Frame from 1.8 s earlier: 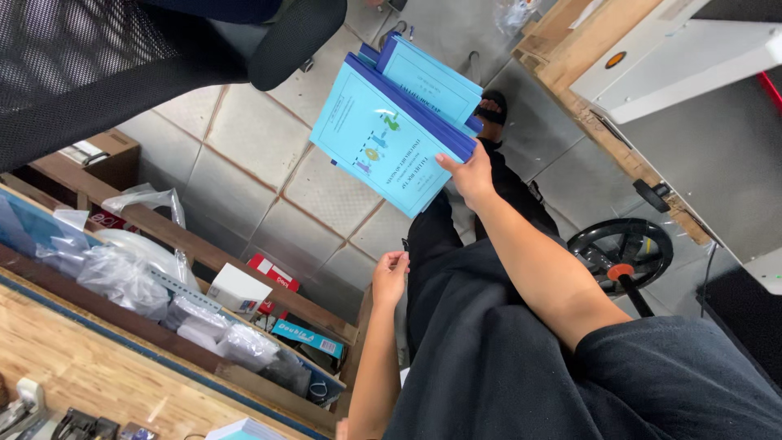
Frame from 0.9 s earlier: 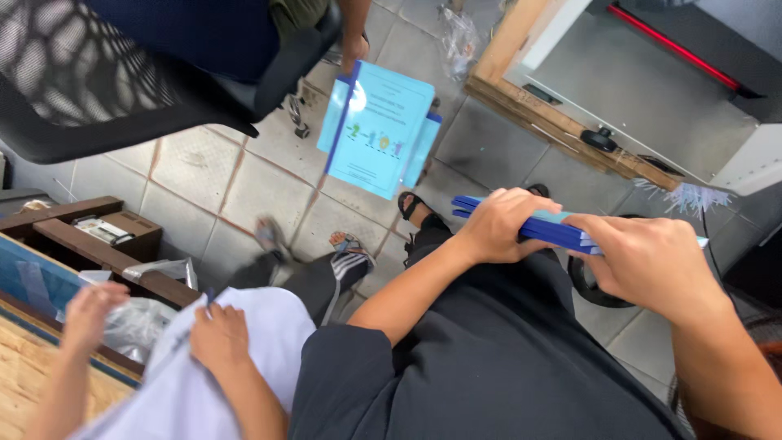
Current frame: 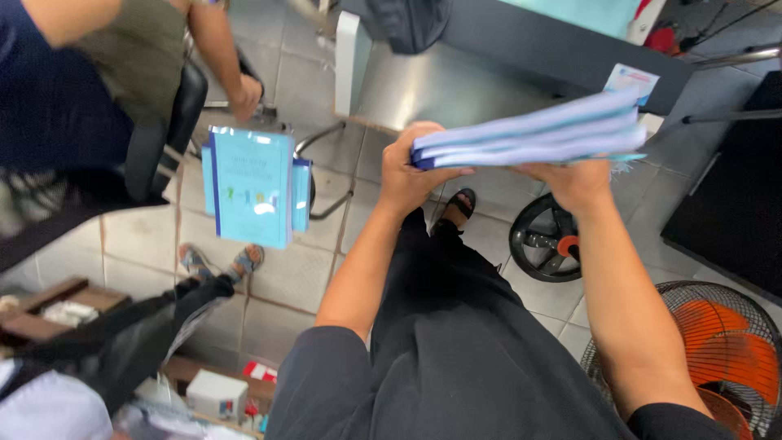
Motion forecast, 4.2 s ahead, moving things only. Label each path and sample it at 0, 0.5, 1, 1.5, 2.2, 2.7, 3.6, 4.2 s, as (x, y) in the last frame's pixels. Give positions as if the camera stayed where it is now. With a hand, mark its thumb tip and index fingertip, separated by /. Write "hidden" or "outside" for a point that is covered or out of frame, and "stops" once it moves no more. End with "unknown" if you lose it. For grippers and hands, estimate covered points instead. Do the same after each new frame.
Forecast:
stack of light blue booklets with dark blue spines: (528, 137) (512, 98) (521, 87) (507, 87) (475, 202) (473, 160) (492, 79) (511, 48)
left hand: (466, 163)/(449, 139) (460, 88)/(454, 66) (457, 73)/(451, 57) (467, 99)/(451, 68) (460, 205)/(452, 188) (460, 153)/(431, 141) (445, 108)/(437, 109) (459, 76)/(449, 37)
right hand: (522, 165)/(537, 136) (519, 102)/(529, 85) (516, 97)/(539, 70) (514, 122)/(522, 109) (513, 246)/(512, 225) (498, 201)/(495, 188) (521, 110)/(514, 109) (539, 101)/(565, 78)

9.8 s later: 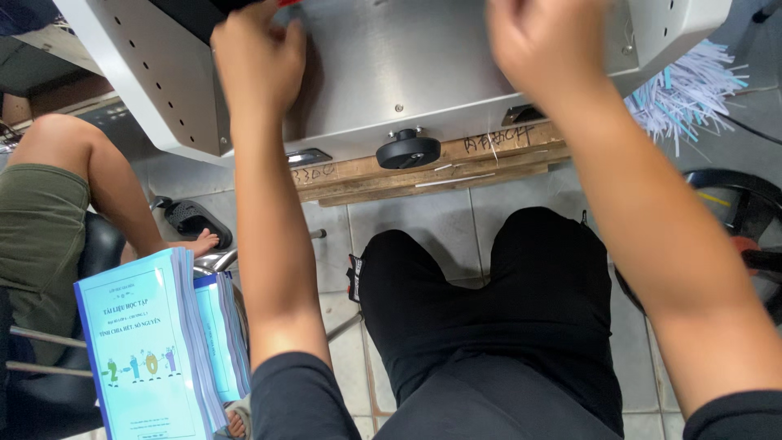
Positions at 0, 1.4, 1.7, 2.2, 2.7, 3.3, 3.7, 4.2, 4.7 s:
left hand: (290, 19)/outside (293, 146)/(195, 141) stops
right hand: outside/(512, 13) (561, 107)/(672, 53) (562, 103)/(674, 56) (561, 101)/(673, 53) (561, 99)/(675, 54) (561, 105)/(676, 55) stops

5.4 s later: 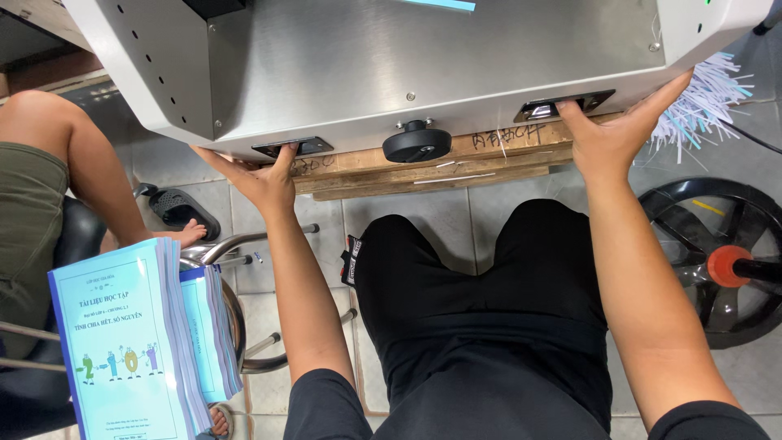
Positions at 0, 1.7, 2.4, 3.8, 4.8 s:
bunch of blue and white paper strips: (437, 4) hidden (424, 7) (470, 19) (511, 76)

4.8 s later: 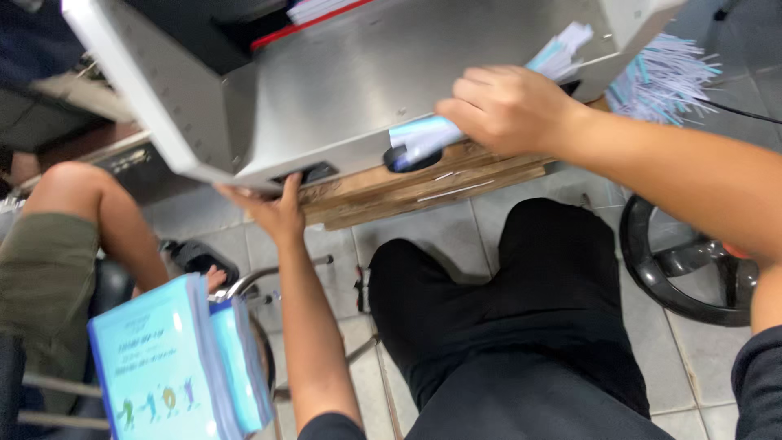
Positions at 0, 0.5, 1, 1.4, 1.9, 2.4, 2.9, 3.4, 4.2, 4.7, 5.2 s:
stack of light blue booklets with dark blue spines: (324, 7) (324, 7) (324, 7) (324, 7) (324, 7) outside outside (374, 23) (405, 61) (421, 62) (450, 123)
left hand: (296, 177)/(219, 181) (288, 186)/(207, 201) (282, 170)/(263, 166) (289, 31)/(278, 13) (286, 30)/(279, 11) (295, 24)/(278, 13) (298, 34)/(273, 19) (314, 114)/(289, 108) (287, 139)/(301, 153) (307, 123)/(330, 140) (340, 217)/(372, 209)
right hand: (458, 107)/(445, 97) (722, 38)/(749, 25) (745, 5)/outside (476, 6)/outside outside outside outside (502, 76)/(465, 32) (514, 153)/(493, 90) (510, 169)/(500, 100) (538, 163)/(491, 172)

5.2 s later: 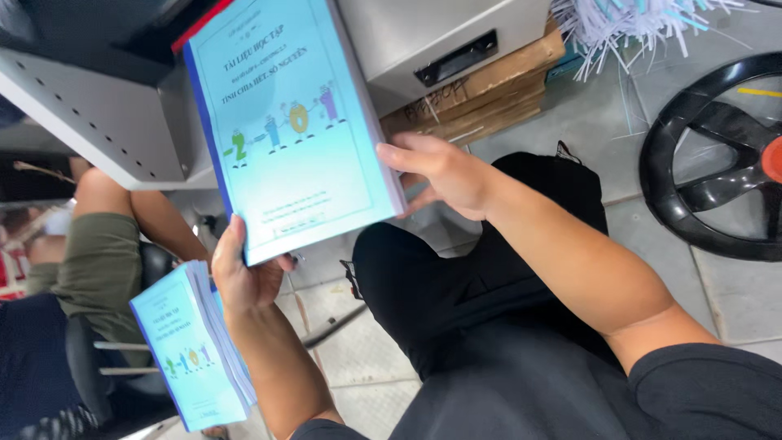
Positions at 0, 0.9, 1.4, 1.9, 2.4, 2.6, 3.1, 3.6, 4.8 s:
stack of light blue booklets with dark blue spines: (291, 120) (328, 395) outside outside outside outside outside outside outside
left hand: (231, 220)/(268, 205) outside outside outside outside outside outside outside outside
right hand: (384, 146)/(367, 153) outside/(351, 427) outside outside outside outside outside outside outside

